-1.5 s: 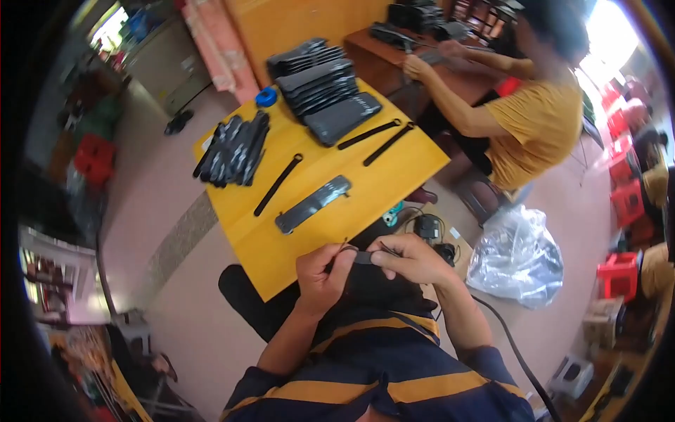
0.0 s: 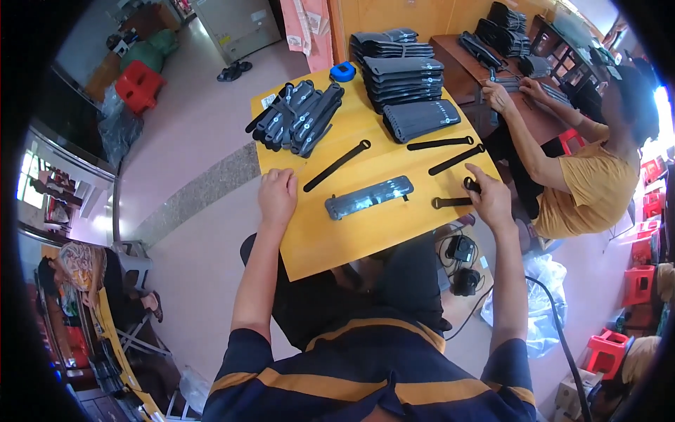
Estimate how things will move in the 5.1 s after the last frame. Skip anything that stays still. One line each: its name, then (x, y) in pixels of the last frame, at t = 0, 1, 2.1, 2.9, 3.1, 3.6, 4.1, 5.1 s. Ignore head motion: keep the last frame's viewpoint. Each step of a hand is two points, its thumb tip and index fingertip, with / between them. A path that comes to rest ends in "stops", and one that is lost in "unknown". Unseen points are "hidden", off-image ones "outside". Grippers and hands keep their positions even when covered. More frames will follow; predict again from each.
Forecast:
black hook-and-loop strap with logo: (471, 186) (379, 268) (375, 210) stops
left hand: (293, 179)/(291, 173) (373, 285)/(383, 275) (330, 228)/(330, 234) (332, 224)/(331, 228) stops
right hand: (469, 191)/(468, 169) (371, 285)/(358, 253) (415, 196)/(416, 196) (416, 190)/(417, 192) stops

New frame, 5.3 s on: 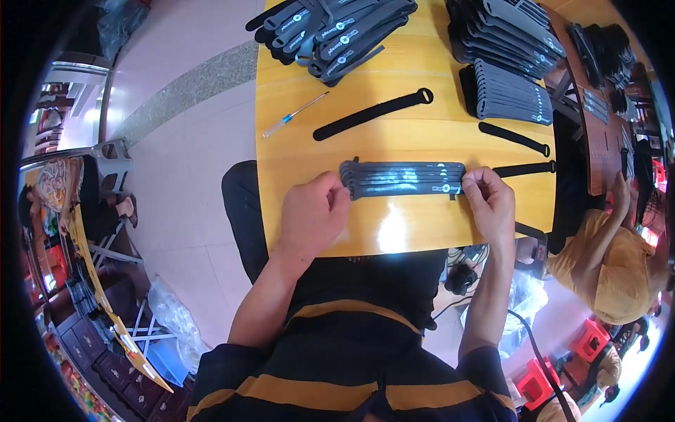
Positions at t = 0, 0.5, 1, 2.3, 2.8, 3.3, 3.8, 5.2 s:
left hand: (345, 190)/(341, 195) (343, 191)/(337, 194) (341, 189)/(336, 193) (341, 187)/(335, 190) (344, 186)/(337, 190) (342, 186)/(334, 189) (382, 232)/(393, 194) (358, 240)/(343, 190)
right hand: (465, 180)/(465, 182) (464, 181)/(465, 182) (463, 182)/(465, 182) (463, 185)/(468, 180) (463, 185)/(470, 180) (464, 186)/(469, 180) (403, 220)/(413, 186) (371, 242)/(398, 194)

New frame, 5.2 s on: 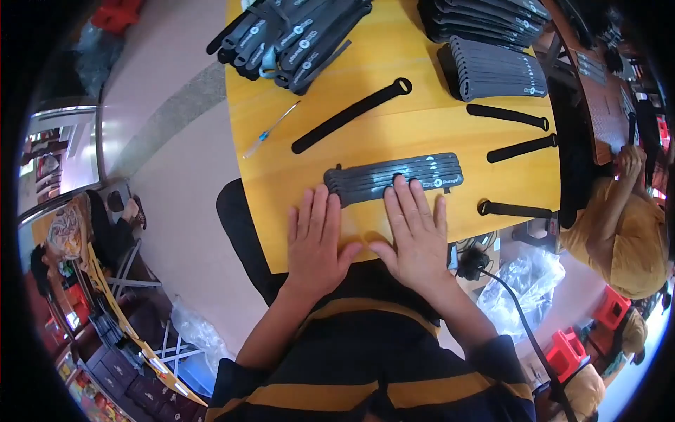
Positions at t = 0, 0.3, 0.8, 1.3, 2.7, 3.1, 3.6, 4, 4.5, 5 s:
black hook-and-loop strap with logo: (516, 210) (516, 210) (516, 210) (513, 213) (398, 207) (398, 195) (398, 192) stops
left hand: (357, 244)/(334, 197) (349, 244)/(328, 198) (345, 244)/(324, 207) (373, 266)/(376, 241) (334, 212)/(334, 219) (332, 204)/(330, 207) (333, 200)/(328, 202) (334, 199)/(331, 201) (336, 198)/(332, 205) (340, 195)/(333, 200)
right hand: (370, 245)/(390, 192) (402, 232)/(430, 188) (469, 228)/(499, 205) (482, 224)/(485, 215) (457, 204)/(457, 197) (459, 181)/(463, 178) (458, 179)/(462, 178) (458, 177)/(462, 176) (461, 173)/(463, 174) (462, 172)/(465, 174)

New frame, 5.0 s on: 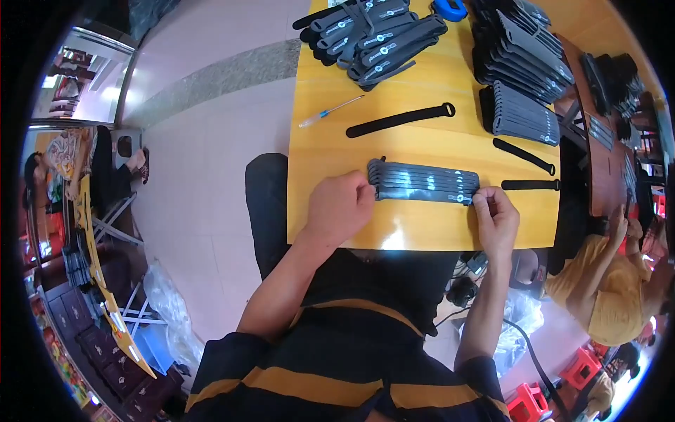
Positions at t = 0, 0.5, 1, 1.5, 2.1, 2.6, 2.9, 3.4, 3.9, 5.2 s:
left hand: (371, 187)/(363, 191) (367, 189)/(361, 194) (366, 187)/(360, 193) (368, 186)/(361, 191) (368, 182)/(358, 185) (365, 182)/(358, 185) (412, 238)/(414, 194) (394, 236)/(385, 184) (378, 232)/(365, 183) (429, 293)/(449, 278)
right hand: (478, 195)/(480, 198) (475, 194)/(477, 196) (472, 195)/(476, 197) (472, 192)/(476, 196) (471, 189)/(475, 192) (471, 188)/(477, 191) (470, 188)/(476, 189) (473, 188)/(479, 191) (472, 190)/(480, 186) (326, 301)/(330, 255)

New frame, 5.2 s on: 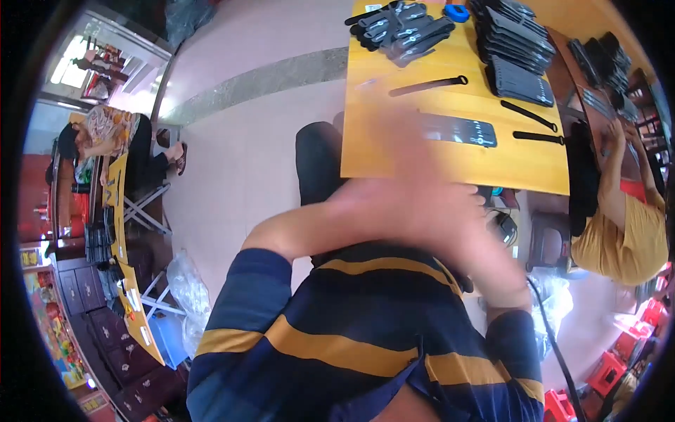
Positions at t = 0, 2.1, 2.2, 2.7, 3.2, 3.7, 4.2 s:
black hook-and-loop strap with logo: (428, 85) (425, 71) (427, 75) (439, 181) (443, 219) (434, 179) (448, 153)
left hand: (462, 232)/(479, 216) (408, 84)/(412, 81) (407, 97)/(412, 94) (435, 216)/(441, 205) (407, 203)/(415, 189) (402, 181)/(405, 179) (400, 153)/(399, 158)
right hand: (376, 198)/(379, 162) (317, 299)/(292, 288) (412, 174)/(405, 163) (442, 171)/(429, 167) (432, 207)/(423, 208) (464, 188)/(462, 190) (483, 163)/(483, 161)

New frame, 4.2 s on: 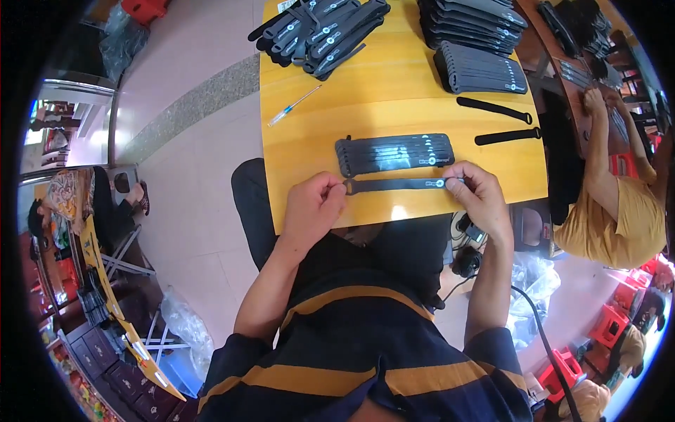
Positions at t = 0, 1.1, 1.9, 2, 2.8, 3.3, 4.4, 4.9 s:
black hook-and-loop strap with logo: (398, 185) (398, 172) (399, 172) (399, 171) (395, 172) (396, 172) (398, 170) (398, 167)
left hand: (342, 187)/(343, 193) (343, 177)/(337, 180) (345, 176)/(341, 183) (345, 176)/(340, 183) (341, 177)/(335, 181) (342, 177)/(336, 182) (345, 175)/(340, 183) (345, 172)/(337, 177)
right hand: (445, 183)/(445, 179) (450, 164)/(451, 165) (451, 161)/(453, 163) (451, 162)/(453, 163) (448, 162)/(451, 163) (449, 163)/(452, 164) (451, 160)/(454, 162) (449, 157)/(451, 158)

